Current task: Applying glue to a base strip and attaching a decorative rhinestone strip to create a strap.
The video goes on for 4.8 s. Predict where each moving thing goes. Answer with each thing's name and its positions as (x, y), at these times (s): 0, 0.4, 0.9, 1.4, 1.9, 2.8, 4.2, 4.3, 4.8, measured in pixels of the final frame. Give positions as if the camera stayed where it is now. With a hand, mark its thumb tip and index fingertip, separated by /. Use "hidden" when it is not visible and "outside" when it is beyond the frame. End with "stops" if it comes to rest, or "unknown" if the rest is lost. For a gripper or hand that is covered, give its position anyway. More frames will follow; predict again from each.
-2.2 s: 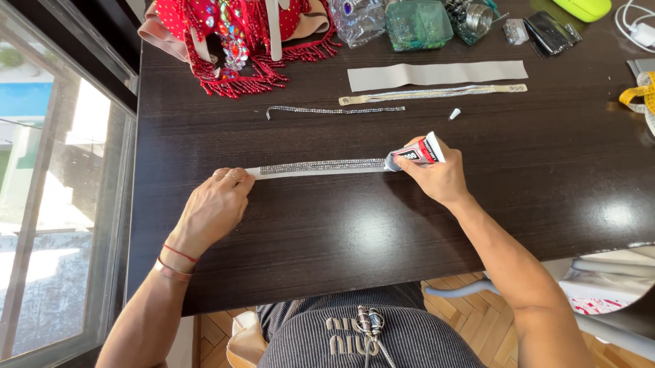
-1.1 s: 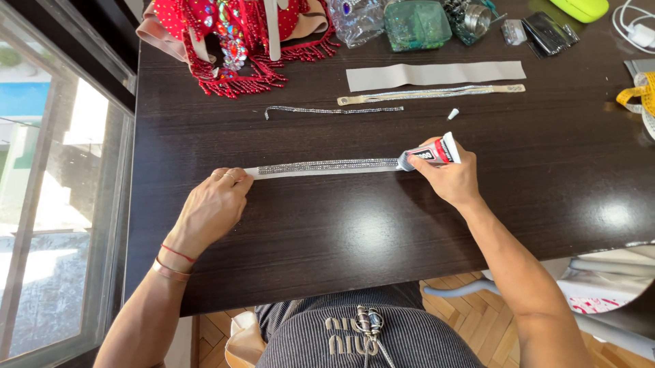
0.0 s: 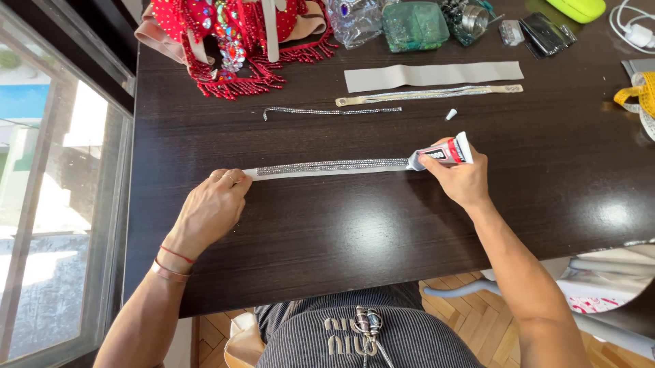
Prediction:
glue tube: (443, 153) (449, 153) (451, 153) (456, 151) (418, 114) hidden (507, 113) (485, 124) (440, 145)
small white glue cap: (450, 113) (450, 113) (450, 113) (450, 113) (450, 113) (450, 113) hidden hidden (386, 162)
left hand: (241, 194)/(244, 188) (243, 193)/(245, 189) (241, 194)/(245, 188) (242, 193)/(244, 188) (241, 193)/(244, 188) (244, 193)/(247, 185) (437, 120)/(436, 121) (427, 143)/(421, 140) (376, 158)/(362, 143)
right hand: (422, 156)/(434, 146) (427, 154)/(439, 145) (430, 155)/(442, 147) (433, 153)/(446, 145) (403, 129)/(410, 113) (576, 23)/(588, 5) (489, 102)/(483, 111) (471, 114)/(462, 121) (437, 137)/(411, 141)

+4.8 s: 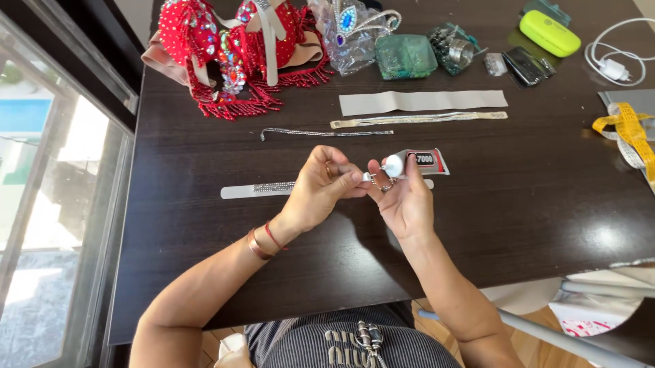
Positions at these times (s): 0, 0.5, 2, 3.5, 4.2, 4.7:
glue tube: (418, 164) (411, 166) (413, 167) (411, 173) (399, 173) (477, 149)
left hand: (357, 175)/(344, 161) (355, 176)/(336, 165) (356, 178)/(335, 168) (358, 178)/(357, 203) (352, 194)/(351, 190) (267, 150)/(247, 142)
right hand: (415, 156)/(391, 159) (406, 160)/(381, 166) (405, 162)/(386, 169) (388, 170)/(385, 169) (379, 170)/(377, 178) (470, 151)/(482, 149)

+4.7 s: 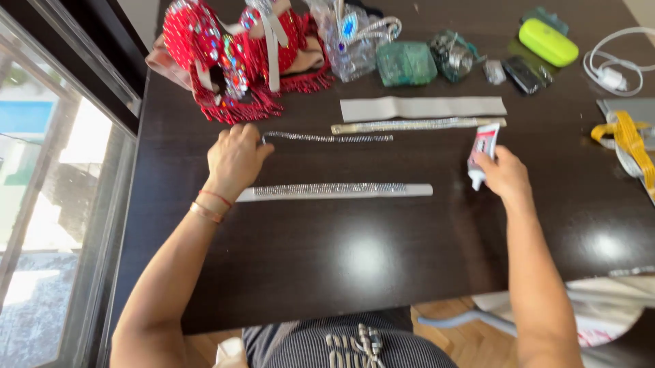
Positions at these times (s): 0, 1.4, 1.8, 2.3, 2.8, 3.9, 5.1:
thin rhinestone strip: (326, 138) (334, 164) (334, 190) (331, 193) stops
left hand: (273, 150)/(253, 142) (251, 162)/(252, 154) (255, 189)/(253, 180) (254, 196)/(251, 189) stops
right hand: (475, 154)/(487, 153) (420, 163)/(418, 156) (412, 189)/(413, 182) (406, 192)/(408, 184) (408, 193)/(411, 186) stops

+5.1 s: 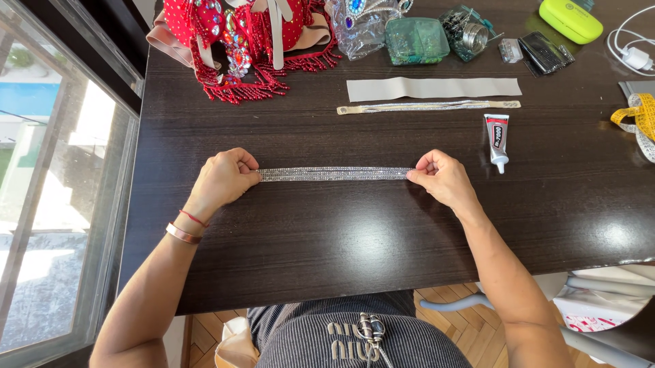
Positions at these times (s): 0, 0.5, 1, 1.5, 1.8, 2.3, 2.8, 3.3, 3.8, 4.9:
left hand: (257, 180)/(255, 171) (256, 179)/(255, 172) (257, 178)/(255, 173) (255, 179)/(254, 173) (253, 176)/(252, 169) (246, 176)/(247, 172) (247, 179)/(246, 173) (259, 188)/(265, 182) (263, 191)/(278, 182) (263, 191)/(277, 180)
right hand: (412, 176)/(418, 171) (313, 184)/(306, 180) (292, 187)/(289, 180) (281, 178)/(283, 162) (279, 176)/(282, 159) (260, 177)/(266, 156) (254, 176)/(260, 153) (286, 177)/(286, 157) (296, 176)/(294, 151) (345, 178)/(347, 152)

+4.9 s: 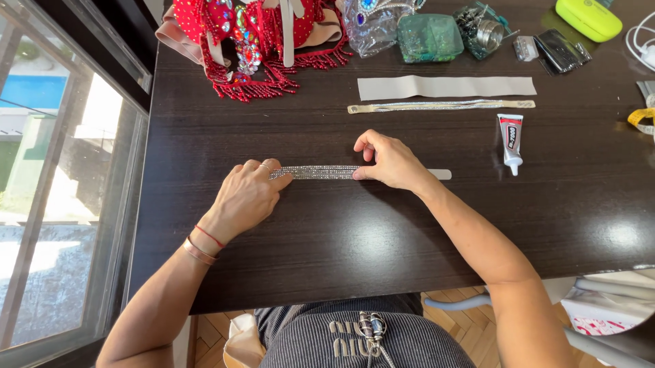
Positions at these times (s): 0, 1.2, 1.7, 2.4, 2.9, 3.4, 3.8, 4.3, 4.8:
white base strap with rhinestone rows: (343, 172) (343, 172) (343, 172) (343, 172) (334, 172) (353, 158) (353, 148) (367, 159) (363, 160)
left hand: (274, 192)/(287, 180) (262, 184)/(263, 186) (263, 184)/(262, 186) (263, 182)/(262, 178) (260, 167)/(255, 162) (314, 91)/(305, 75) (360, 118)/(355, 98) (390, 134)/(390, 131) (393, 111)/(391, 120)
right hand: (357, 179)/(358, 153) (404, 178)/(408, 153) (420, 167)/(428, 151) (425, 177)/(432, 159) (356, 156)/(358, 134) (310, 108)/(314, 105) (358, 72)/(365, 78) (388, 81)/(390, 86) (384, 83)/(385, 87)

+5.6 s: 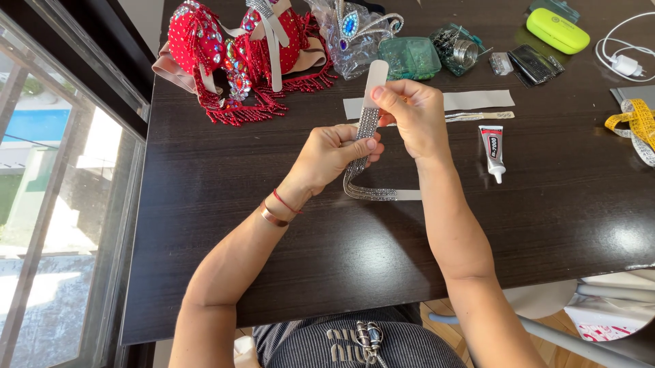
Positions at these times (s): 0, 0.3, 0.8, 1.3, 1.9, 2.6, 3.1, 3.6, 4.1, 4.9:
white base strap with rhinestone rows: (355, 166) (359, 166) (369, 155) (375, 153) (368, 154) (371, 157) (360, 160) (345, 128) (343, 128) (334, 123)
left hand: (378, 141)/(378, 141) (380, 147)/(380, 144) (383, 162)/(385, 155) (386, 162)/(389, 150) (373, 157)/(381, 151) (382, 177)/(385, 168) (379, 152)/(381, 143) (360, 122)/(364, 113) (356, 117)/(358, 105) (342, 118)/(344, 95)
right hand: (370, 90)/(373, 90) (375, 89)/(378, 91) (387, 79)/(386, 82) (405, 65)/(400, 75) (385, 74)/(380, 81) (387, 68)/(384, 77) (385, 71)/(357, 90) (338, 150)/(335, 152) (330, 160)/(326, 154) (332, 184)/(329, 169)

